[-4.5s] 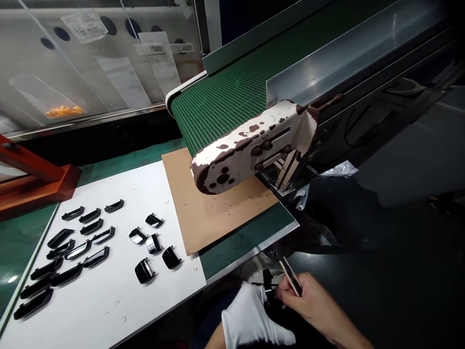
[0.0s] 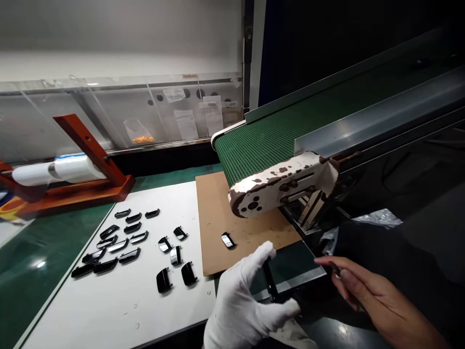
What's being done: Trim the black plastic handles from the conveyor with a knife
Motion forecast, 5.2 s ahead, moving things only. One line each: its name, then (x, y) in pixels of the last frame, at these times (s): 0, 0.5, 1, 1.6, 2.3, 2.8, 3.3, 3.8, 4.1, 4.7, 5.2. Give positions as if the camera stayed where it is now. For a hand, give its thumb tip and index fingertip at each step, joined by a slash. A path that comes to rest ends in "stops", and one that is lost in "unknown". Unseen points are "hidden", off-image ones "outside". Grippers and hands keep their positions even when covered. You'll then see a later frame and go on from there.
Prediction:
long black plastic handle: (270, 280) (289, 302) (298, 312) (303, 315) (306, 314) (313, 320) (314, 326) (314, 324) (311, 317) (316, 326) (315, 322)
metal trimming knife: (329, 269) (300, 281) (307, 290) (309, 299) (316, 309) (319, 300) (320, 306) (321, 313) (320, 318) (321, 310) (321, 317)
left hand: (297, 305)/(274, 246) (334, 348)/(289, 255) outside/(302, 263) outside/(302, 263) outside/(302, 261) outside/(314, 261) outside/(315, 266) outside/(313, 268) outside/(309, 264) outside/(320, 270) outside/(314, 269)
right hand: (339, 268)/(318, 262) outside/(320, 320) outside/(311, 310) outside/(313, 309) outside/(329, 328) outside/(333, 322) outside/(331, 323) outside/(332, 324) outside/(332, 325) outside/(334, 325) outside/(336, 327)

